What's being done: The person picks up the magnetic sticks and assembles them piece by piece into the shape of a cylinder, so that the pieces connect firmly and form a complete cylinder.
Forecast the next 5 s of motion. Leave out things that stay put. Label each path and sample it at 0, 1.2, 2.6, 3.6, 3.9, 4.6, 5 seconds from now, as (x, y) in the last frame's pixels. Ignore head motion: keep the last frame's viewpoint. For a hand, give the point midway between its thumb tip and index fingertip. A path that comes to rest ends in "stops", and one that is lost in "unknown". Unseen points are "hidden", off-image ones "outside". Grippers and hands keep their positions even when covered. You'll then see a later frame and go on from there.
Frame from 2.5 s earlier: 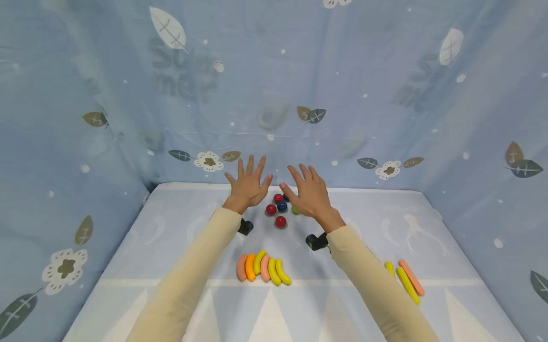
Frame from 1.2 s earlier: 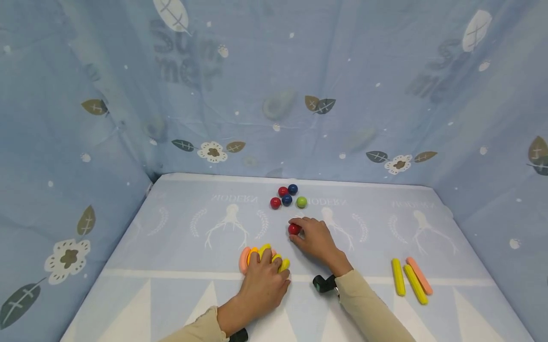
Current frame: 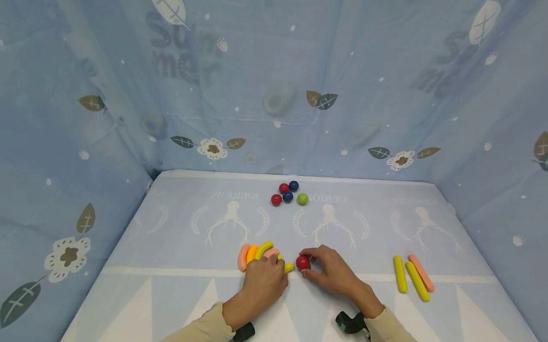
red ball: (303, 262) (286, 282) (275, 282) hidden hidden hidden hidden
yellow curved stick: (288, 268) (275, 291) (268, 305) (269, 319) stops
yellow curved stick: (279, 258) (279, 258) (293, 276) (284, 277) stops
green ball: (302, 199) (302, 199) (302, 199) (302, 199) (303, 199) (305, 230) (308, 262)
left hand: (280, 273) (273, 295) (267, 297) (275, 282) stops
right hand: (298, 265) (281, 277) (291, 277) (293, 232) (302, 198) (300, 233) (303, 264)

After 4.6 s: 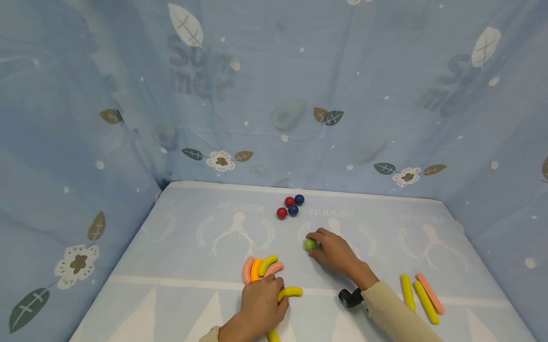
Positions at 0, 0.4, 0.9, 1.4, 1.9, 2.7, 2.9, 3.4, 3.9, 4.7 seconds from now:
red ball: hidden hidden hidden hidden (261, 332) (259, 335) (259, 335) (263, 334) (269, 339) outside
yellow curved stick: (273, 336) (272, 335) (271, 336) (269, 336) (261, 341) hidden hidden hidden hidden hidden
yellow curved stick: (289, 292) (288, 291) (287, 291) (283, 292) (269, 300) (265, 302) (265, 303) (265, 301) (264, 311) (261, 332)
green ball: (310, 244) (313, 277) (311, 293) (303, 294) (286, 295) (281, 296) (280, 296) (279, 293) (276, 296) (273, 300)
pink curved stick: (274, 268) (274, 268) (274, 268) (274, 268) (274, 268) (275, 277) (285, 273) (303, 280) (297, 289) (287, 283)
left hand: (282, 297) (281, 298) (281, 298) (277, 301) (273, 302) (266, 307) (265, 308) (264, 307) (264, 313) (271, 294)
right hand: (305, 247) (308, 280) (307, 296) (297, 297) (282, 294) (279, 277) (288, 275) (309, 285) (302, 292) (291, 286)

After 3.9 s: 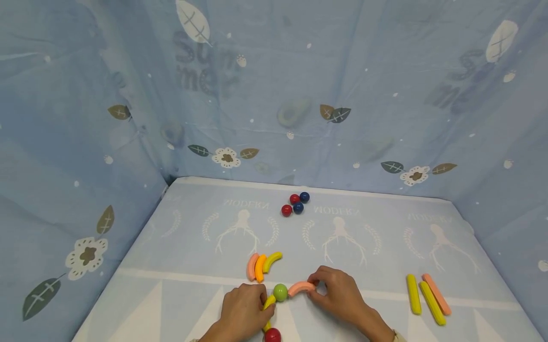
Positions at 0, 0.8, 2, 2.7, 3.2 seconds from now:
yellow curved stick: (267, 307) (264, 327) (260, 329) stops
pink curved stick: (301, 286) (292, 280) (281, 284) stops
blue ball: (298, 208) (298, 208) (298, 212) (297, 248) (302, 274)
left hand: (268, 309) (274, 290) stops
right hand: (306, 290) (295, 283) (295, 214) (292, 251) (295, 276)

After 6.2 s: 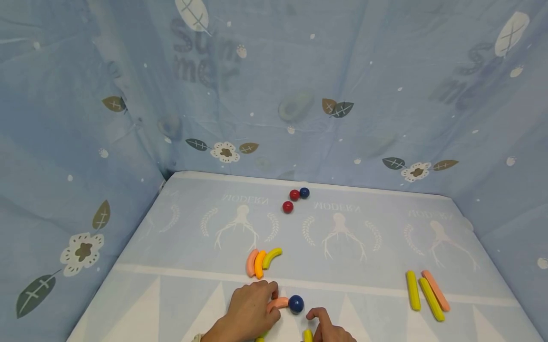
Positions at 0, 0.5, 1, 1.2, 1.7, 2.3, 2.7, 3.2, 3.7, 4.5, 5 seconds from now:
red ball: hidden hidden hidden hidden hidden (314, 318) (324, 291) (332, 289) (332, 295) (333, 297) (332, 291)
yellow curved stick: (307, 336) (306, 335) (306, 334) (306, 333) (309, 328) (318, 292) (323, 266) (325, 268) (327, 272) stops
yellow curved stick: (260, 339) hidden hidden hidden hidden (290, 319) (303, 297) (312, 295) (312, 302) stops
pink curved stick: (279, 303) (280, 305) (283, 309) (284, 310) (283, 309) (292, 274) (300, 258) (300, 255) (301, 260) stops
blue ball: (295, 304) (297, 308) (301, 313) (301, 315) (301, 313) (308, 275) (312, 255) (311, 251) (313, 256) stops
left hand: (274, 308) (276, 311) (278, 314) (278, 315) (279, 314) (286, 278) (292, 262) (296, 259) (296, 264) stops
right hand: (301, 333) (302, 329) (302, 327) (301, 327) (302, 324) (313, 288) (319, 266) (319, 261) (321, 264) (327, 282) (357, 272)

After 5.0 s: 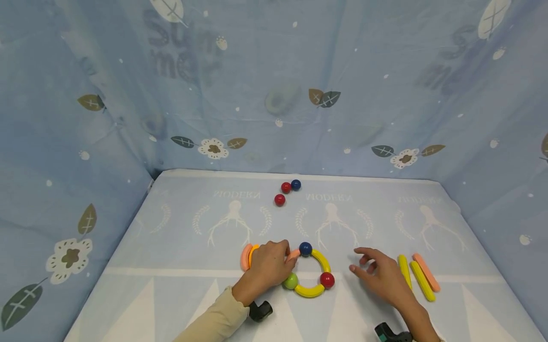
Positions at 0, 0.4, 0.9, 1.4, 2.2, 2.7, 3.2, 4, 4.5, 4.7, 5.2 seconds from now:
pink curved stick: (294, 255) (287, 265) stops
yellow straight stick: (404, 271) (404, 268) (381, 268) (326, 236) (309, 238) stops
red ball: (279, 199) (279, 199) (280, 199) (281, 202) (281, 202) (291, 203) (309, 221) (312, 225) stops
left hand: (289, 258) (275, 229) (277, 200) (277, 205) (277, 205) (288, 206) (306, 223) (314, 228) (306, 242) stops
right hand: (350, 261) (399, 271) (382, 276) (323, 244) (304, 246) (303, 248) (304, 247) (303, 247) (304, 246) (307, 249) (398, 255)

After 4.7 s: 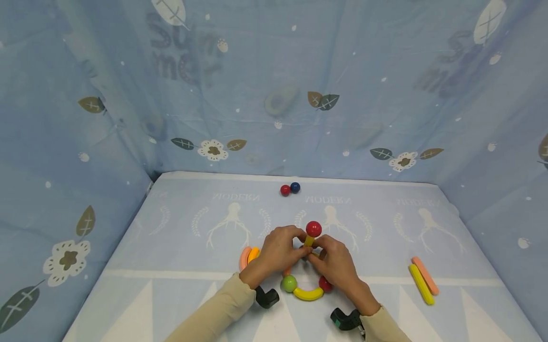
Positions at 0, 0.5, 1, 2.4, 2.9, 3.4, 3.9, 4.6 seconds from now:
yellow straight stick: (421, 284) (421, 284) (405, 279) (331, 273) stops
blue ball: (295, 188) (295, 188) (295, 188) (295, 188) (295, 188) (295, 188) (319, 218) (338, 250)
right hand: (307, 252) (398, 258) (406, 283) (326, 279) (329, 223) (292, 190) (312, 220) (335, 255)

